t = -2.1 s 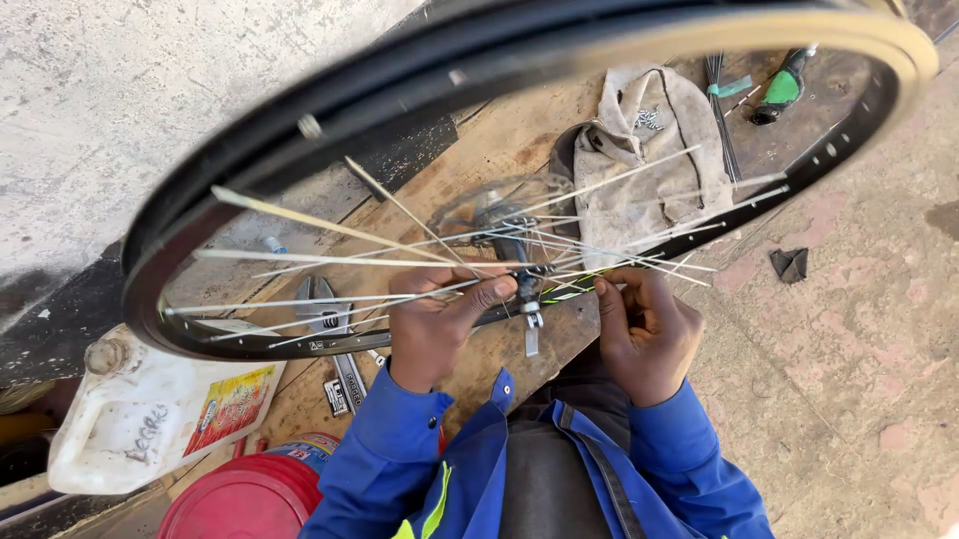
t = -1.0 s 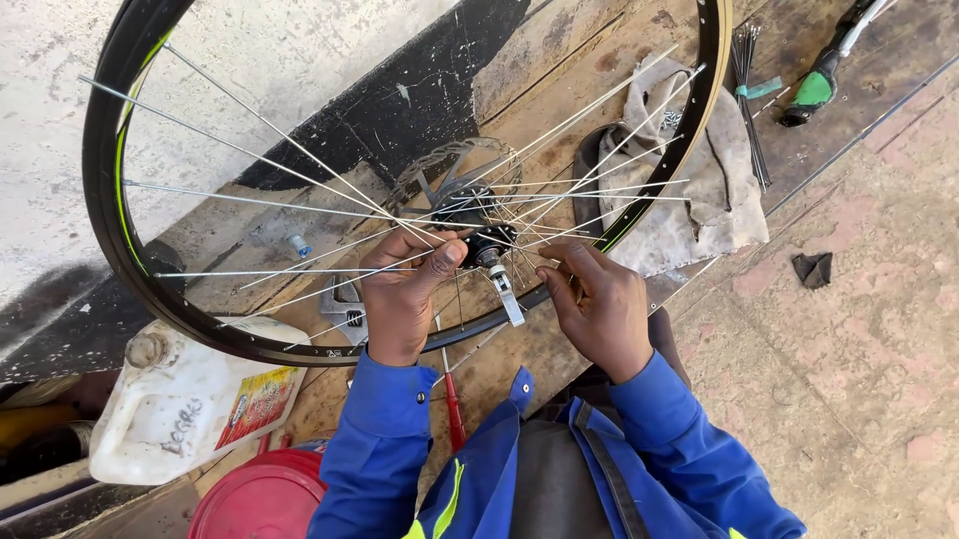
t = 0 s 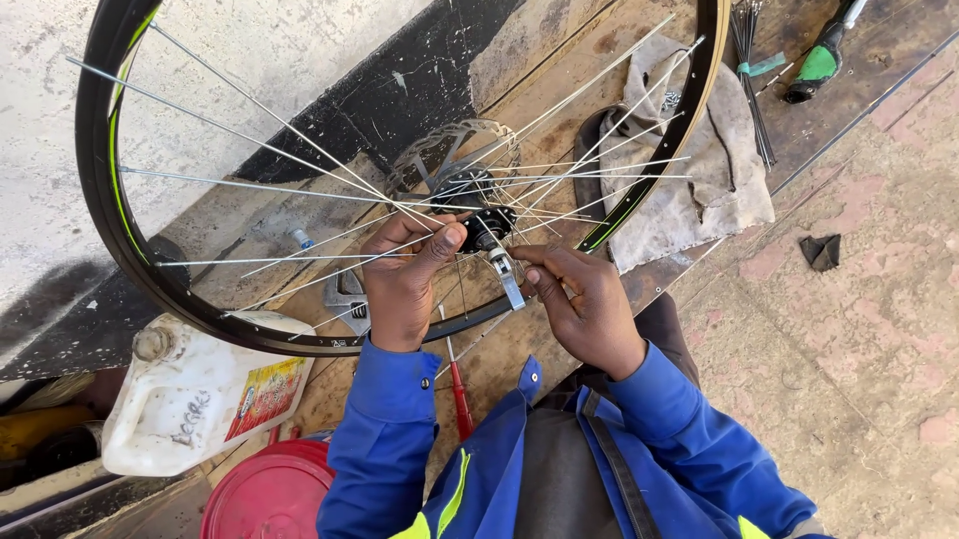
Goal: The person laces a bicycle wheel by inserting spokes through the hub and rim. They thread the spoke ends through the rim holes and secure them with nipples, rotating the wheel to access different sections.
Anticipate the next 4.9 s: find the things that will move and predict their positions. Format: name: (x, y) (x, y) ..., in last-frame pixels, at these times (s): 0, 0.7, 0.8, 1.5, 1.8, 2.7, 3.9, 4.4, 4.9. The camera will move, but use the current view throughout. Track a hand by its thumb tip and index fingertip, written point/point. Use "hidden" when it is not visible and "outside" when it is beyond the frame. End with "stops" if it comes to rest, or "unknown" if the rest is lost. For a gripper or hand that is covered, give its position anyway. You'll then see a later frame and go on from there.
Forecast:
black bicycle wheel with spokes: (477, 214) (479, 215) (479, 215) (475, 216) (473, 217) (470, 219) (469, 221) (467, 220) (454, 208)
left hand: (457, 225)/(451, 221) (458, 228)/(451, 224) (457, 228)/(452, 223) (456, 232)/(451, 224) (461, 235)/(454, 211) (408, 218)/(451, 207) (406, 222)/(447, 211) (409, 226)/(451, 216) (392, 195)/(435, 194)
right hand: (535, 261)/(510, 246) (519, 259)/(513, 233) (513, 255)/(512, 233) (530, 230)/(531, 225) (546, 220)/(546, 218) (553, 235)/(549, 233) (542, 292)/(534, 288) (608, 195)/(604, 185) (597, 150)/(567, 125)

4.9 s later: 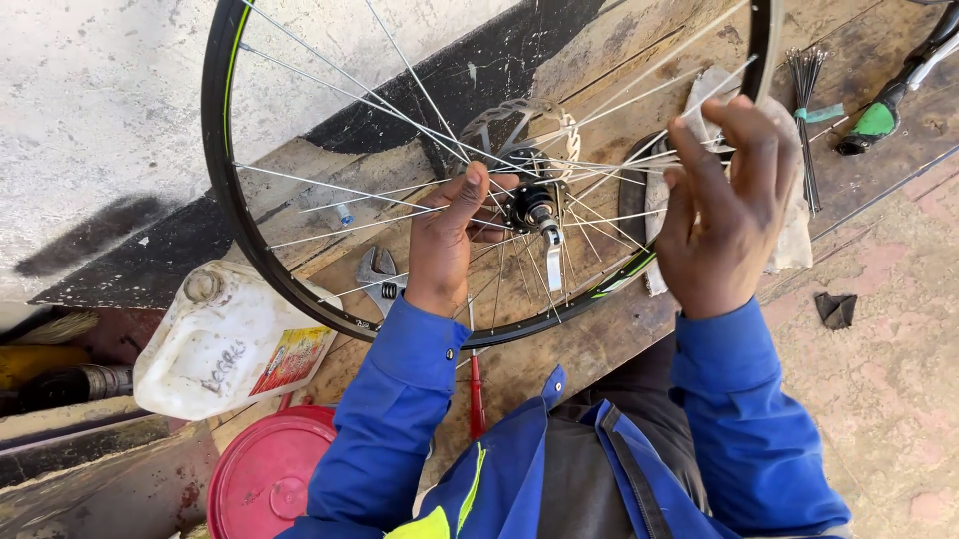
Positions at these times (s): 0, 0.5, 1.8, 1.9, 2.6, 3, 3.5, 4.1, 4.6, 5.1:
black bicycle wheel with spokes: (532, 195) (543, 205) (589, 238) (588, 238) (578, 242) (575, 244) (574, 244) (567, 244) stops
left hand: (478, 172)/(511, 179) (472, 162)/(512, 176) (531, 193)/(559, 213) (532, 191)/(562, 213) (532, 199)/(554, 219) (546, 206)/(554, 222) (557, 219)/(554, 222) (555, 217)/(550, 223) stops
right hand: (692, 157)/(670, 127) (569, 273)/(577, 261) (628, 263)/(631, 261) (629, 263)/(632, 263) (638, 273)/(629, 266) (633, 279)/(623, 270) (632, 280)/(622, 269) (628, 286)/(618, 271) (625, 279)/(630, 268) (631, 233)/(639, 233)

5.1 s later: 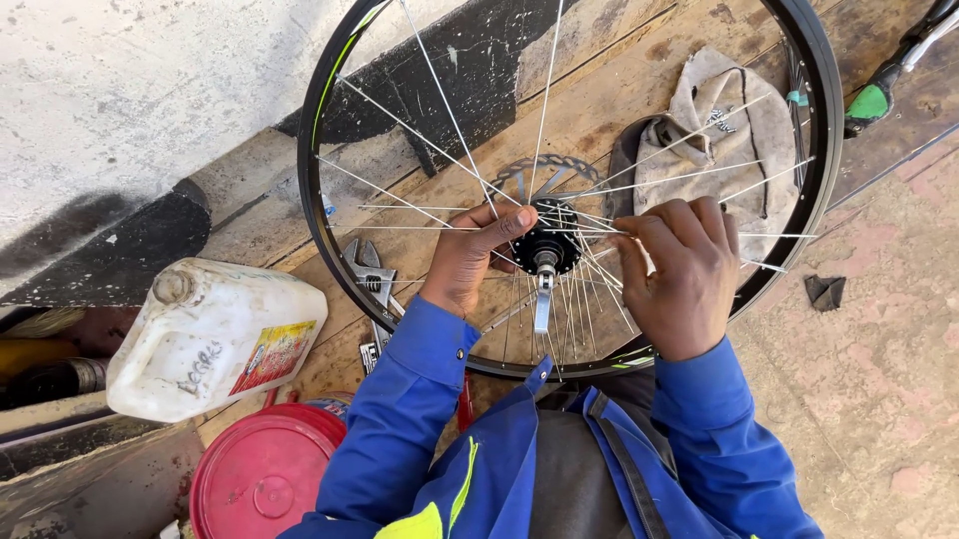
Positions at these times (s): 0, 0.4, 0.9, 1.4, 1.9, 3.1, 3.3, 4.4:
black bicycle wheel with spokes: (547, 237) (544, 235) (543, 235) (537, 236) (538, 236) (536, 235) (535, 235) (555, 217)
left hand: (531, 213)/(528, 219) (526, 211)/(522, 219) (528, 209)/(522, 220) (523, 212)/(517, 223) (526, 212)/(516, 226) (526, 215)/(514, 225) (525, 213)/(514, 224) (508, 223)/(506, 213)
right hand: (615, 229)/(623, 229) (598, 227)/(613, 235) (599, 227)/(612, 234) (741, 249)/(739, 255) (774, 231)/(738, 240) (750, 240)/(721, 253) (749, 239)/(720, 251) (903, 158)/(873, 170)

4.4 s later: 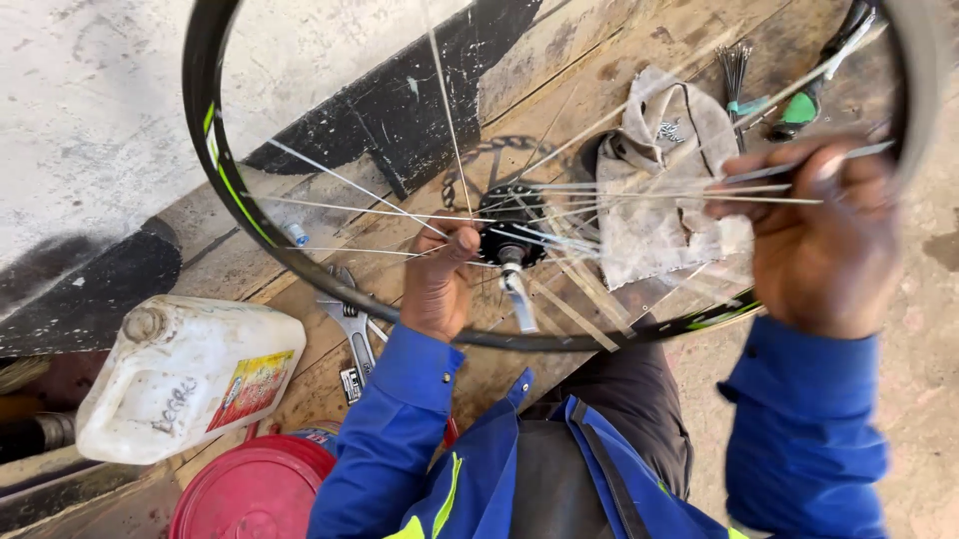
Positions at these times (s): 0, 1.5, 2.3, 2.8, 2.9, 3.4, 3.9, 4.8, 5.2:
black bicycle wheel with spokes: (512, 228) (558, 205) (537, 208) (557, 213) (556, 208) (546, 201) (538, 194) (511, 212) (507, 214)
left hand: (471, 237)/(470, 228) (501, 268)/(492, 231) (519, 179)/(550, 182) (531, 173)/(554, 177) (532, 170)/(554, 172) (526, 168)/(546, 166) (500, 153)/(528, 156) (458, 173)/(489, 182) (454, 174)/(486, 184)
right hand: (805, 154)/(781, 165) (629, 14)/(614, 82) (626, 199)/(622, 192) (619, 193)/(618, 189) (623, 193)/(622, 196) (671, 278)/(622, 280) (564, 305)/(570, 317) (517, 259)/(507, 232) (513, 264)/(499, 232)

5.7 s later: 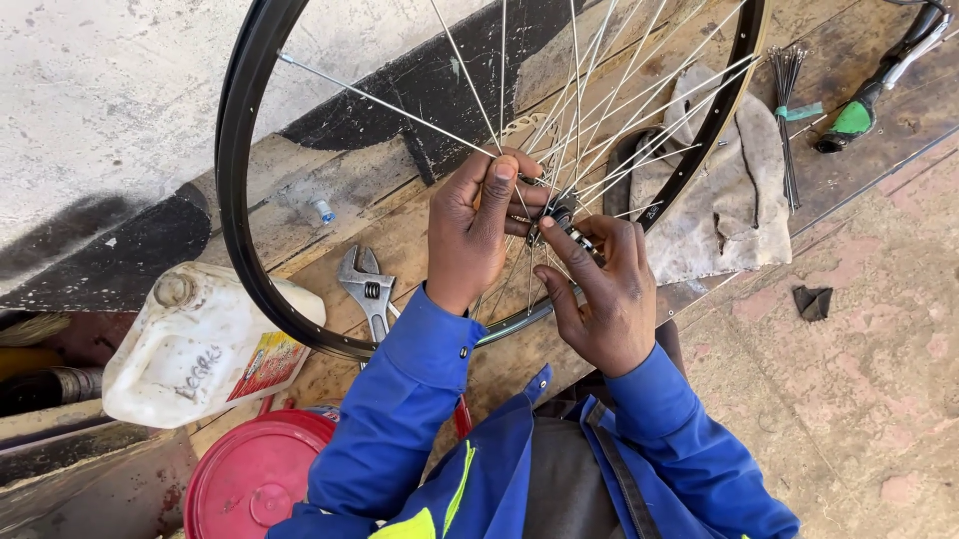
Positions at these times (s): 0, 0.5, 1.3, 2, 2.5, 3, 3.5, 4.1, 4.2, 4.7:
black bicycle wheel with spokes: (548, 210) (550, 209) (552, 209) (552, 210) (549, 214) (551, 217) (545, 215) (538, 204) (533, 204) (503, 184)
left hand: (502, 160)/(531, 174) (503, 159)/(532, 172) (504, 160)/(533, 176) (507, 159)/(536, 176) (506, 165)/(540, 182) (510, 168)/(541, 185) (511, 169)/(542, 183) (495, 153)/(532, 169) (493, 147)/(529, 165) (449, 125)/(487, 143)
right hand: (543, 260)/(543, 218) (544, 257)/(555, 210) (543, 261)/(560, 212) (539, 260)/(560, 205) (540, 266)/(555, 214) (559, 182)/(585, 155) (590, 175)/(596, 184) (535, 334)/(523, 336) (525, 330)/(502, 341) (494, 294)/(484, 303)

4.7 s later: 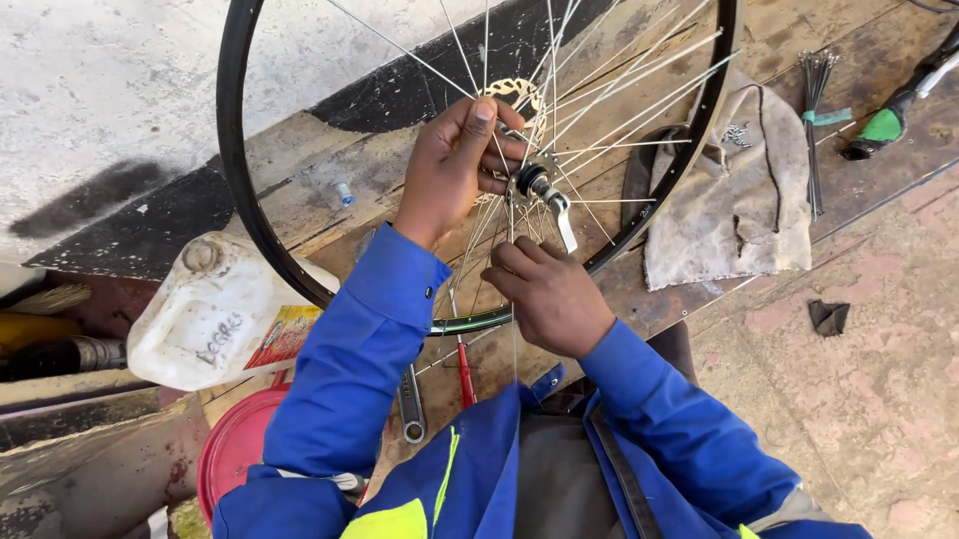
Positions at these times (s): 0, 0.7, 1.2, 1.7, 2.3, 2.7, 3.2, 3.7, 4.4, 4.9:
black bicycle wheel with spokes: (527, 168) (560, 158) (608, 183) (622, 191) (620, 190) (621, 193) (618, 194) (618, 195) (621, 217) (655, 203)
left hand: (480, 105)/(515, 126) (522, 96)/(559, 119) (590, 133)/(620, 156) (607, 144)/(636, 161) (606, 147)/(633, 154) (607, 150)/(631, 157) (597, 149)/(620, 155) (594, 152)/(618, 158) (608, 176)/(632, 194) (626, 266)/(615, 242)
right hand: (511, 278)/(501, 287) (576, 235)/(568, 217) (624, 213)/(646, 178) (620, 226)/(648, 187) (616, 227)/(649, 185) (618, 231)/(653, 189) (587, 250)/(608, 238) (589, 253)/(607, 241) (658, 178)/(680, 131) (757, 47)/(722, 61)

